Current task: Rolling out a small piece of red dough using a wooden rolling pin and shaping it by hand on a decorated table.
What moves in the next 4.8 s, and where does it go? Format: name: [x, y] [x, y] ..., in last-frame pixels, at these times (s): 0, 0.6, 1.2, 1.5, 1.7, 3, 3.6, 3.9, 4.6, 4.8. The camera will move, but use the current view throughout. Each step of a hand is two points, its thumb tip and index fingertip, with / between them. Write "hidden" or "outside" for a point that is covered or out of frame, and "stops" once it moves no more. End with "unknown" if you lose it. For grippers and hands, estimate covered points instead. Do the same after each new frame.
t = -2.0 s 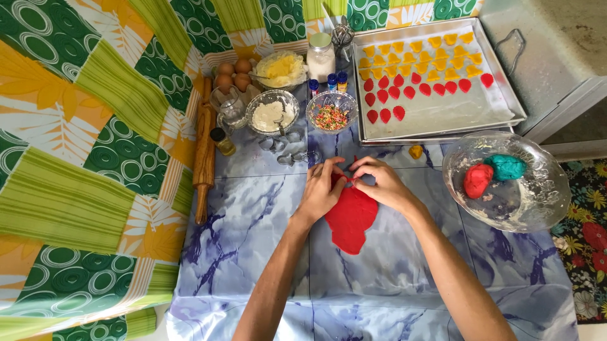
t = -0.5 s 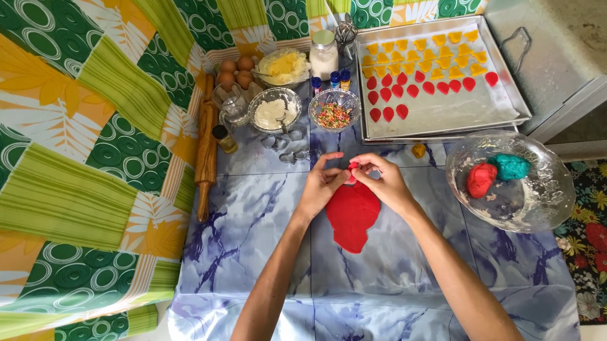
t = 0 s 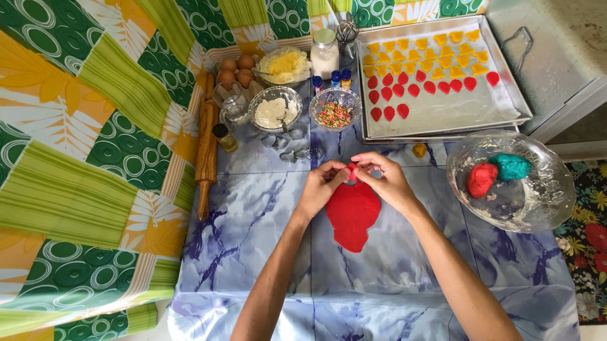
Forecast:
small metal leaf-shaped cookie cutter: [349, 178] [332, 165] [321, 157] [321, 156] [321, 156] [322, 156] [322, 156] [318, 156] stops
red leaf-shaped dough cutout: [352, 171] [359, 166] [420, 106] stops
left hand: [352, 172]/[353, 170] [324, 153]/[340, 163] [326, 152]/[330, 165] [327, 153]/[330, 166] [327, 153]/[330, 166] [327, 155]/[329, 168] [327, 155]/[329, 167] [312, 149]/[319, 159] [314, 165]/[315, 144] [316, 161]/[313, 143]
right hand: [354, 174]/[353, 158] [359, 167]/[361, 158] [417, 106]/[420, 96] [421, 109]/[420, 98] [419, 109]/[418, 98] [419, 106]/[418, 102] [421, 111]/[416, 107] [432, 115]/[417, 103] [404, 132]/[391, 121] [390, 160]/[379, 153]

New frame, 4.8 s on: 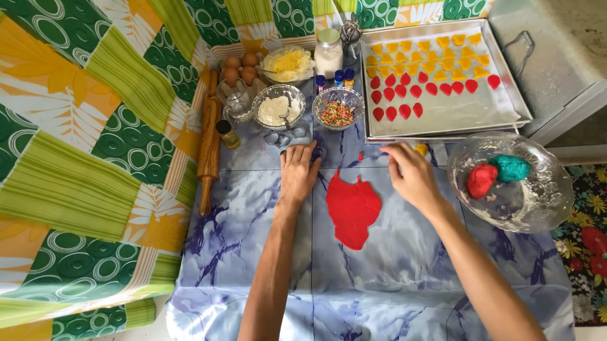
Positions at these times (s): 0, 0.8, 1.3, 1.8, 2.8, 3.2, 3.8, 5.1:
small metal leaf-shaped cookie cutter: [319, 152] [338, 181] [337, 187] stops
left hand: [318, 159]/[315, 141] [344, 188]/[344, 167] [343, 205]/[339, 174] [339, 204]/[338, 177] [340, 203]/[339, 179] [332, 191]/[331, 169] [335, 191]/[336, 177] [336, 184]/[334, 167]
right hand: [391, 159]/[380, 151] [391, 164]/[383, 159] [391, 165]/[383, 159] [392, 165]/[383, 159] [381, 170]/[371, 166] [355, 196]/[339, 192] [354, 200]/[337, 194] [347, 197]/[332, 175]

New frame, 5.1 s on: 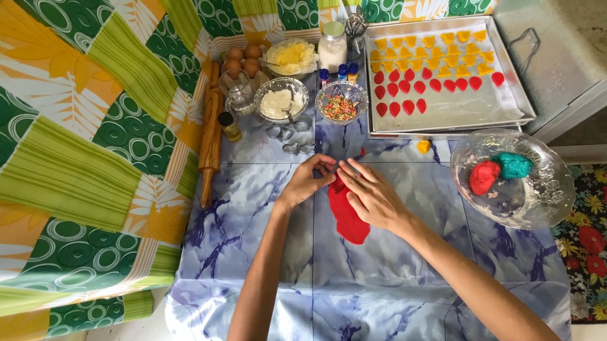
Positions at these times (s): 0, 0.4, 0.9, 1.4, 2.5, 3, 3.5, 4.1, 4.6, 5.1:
left hand: [338, 179]/[336, 162] [336, 181]/[337, 162] [325, 171]/[338, 165] [331, 172]/[340, 173] [327, 181]/[332, 175] [322, 184]/[326, 184] [336, 188]/[333, 177] [341, 194]/[335, 176] stops
right hand: [348, 192]/[334, 169] [351, 191]/[334, 171] [361, 187]/[345, 171] [361, 192]/[340, 178] [358, 191]/[341, 178] [358, 192]/[340, 178] [357, 186]/[341, 164] [349, 165]/[340, 169] [359, 162]/[342, 167] [359, 163]/[350, 146]

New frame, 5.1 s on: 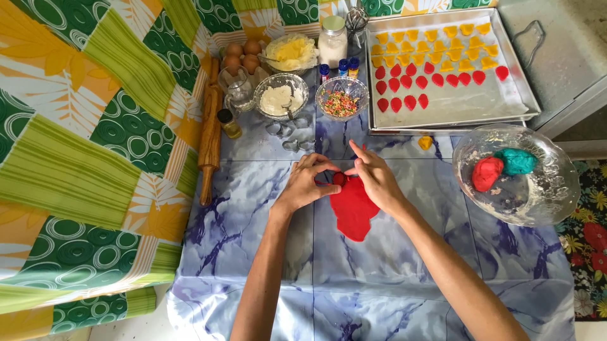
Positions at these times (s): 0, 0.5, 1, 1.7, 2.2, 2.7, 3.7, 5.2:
left hand: [341, 192]/[337, 174] [341, 192]/[337, 175] [341, 192]/[339, 173] [342, 191]/[341, 172] [342, 196]/[341, 172] [343, 197]/[340, 172] [336, 174]/[337, 169] [337, 180]/[338, 175]
right hand: [359, 160]/[350, 142] [360, 159]/[347, 148] [364, 156]/[348, 147] [361, 159]/[342, 172] [367, 156]/[349, 171] [366, 156]/[348, 170] [366, 156]/[348, 169] [361, 161]/[344, 158]

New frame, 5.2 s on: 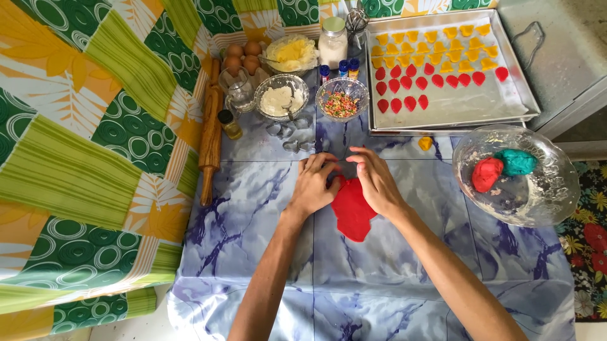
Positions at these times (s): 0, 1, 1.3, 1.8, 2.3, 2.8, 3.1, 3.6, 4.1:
small metal leaf-shaped cookie cutter: [336, 179] [338, 180] [339, 181] [337, 182] [335, 180] [336, 173] [334, 169] [325, 156] [322, 152]
red leaf-shaped dough cutout: [339, 182] [339, 182] [340, 183] [338, 183] [335, 180] [339, 175] [344, 177] [393, 130] [436, 101]
left hand: [337, 181]/[338, 176] [340, 180]/[347, 171] [339, 178]/[344, 170] [337, 176]/[342, 167] [334, 174]/[337, 164] [332, 162]/[338, 154] [331, 157]/[332, 147] [327, 156]/[327, 145] [325, 157]/[325, 146]
right hand: [361, 162]/[345, 159] [356, 163]/[347, 163] [348, 186]/[347, 182] [347, 188]/[346, 183] [348, 189]/[347, 186] [341, 183]/[342, 166] [343, 180]/[344, 173] [390, 131]/[393, 121] [434, 102]/[433, 93]

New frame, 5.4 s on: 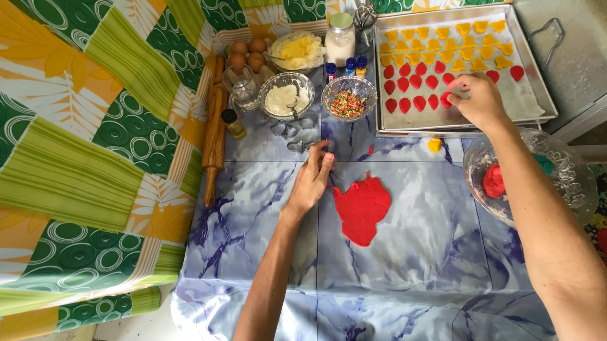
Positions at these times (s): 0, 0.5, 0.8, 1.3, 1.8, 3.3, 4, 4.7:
small metal leaf-shaped cookie cutter: [327, 150] [328, 150] [328, 150] [328, 150] [328, 150] [358, 188] stops
left hand: [330, 154]/[330, 145] [296, 145]/[298, 136] [285, 143]/[287, 137] [286, 146]/[289, 140] [331, 163]/[323, 153] [370, 191]/[364, 179] stops
right hand: [447, 97]/[447, 90] [455, 105]/[449, 95] [472, 106]/[447, 101] [454, 92]/[445, 76] [390, 162]/[382, 156] [394, 161]/[383, 159] [393, 160]/[384, 158] [378, 181]/[374, 159]

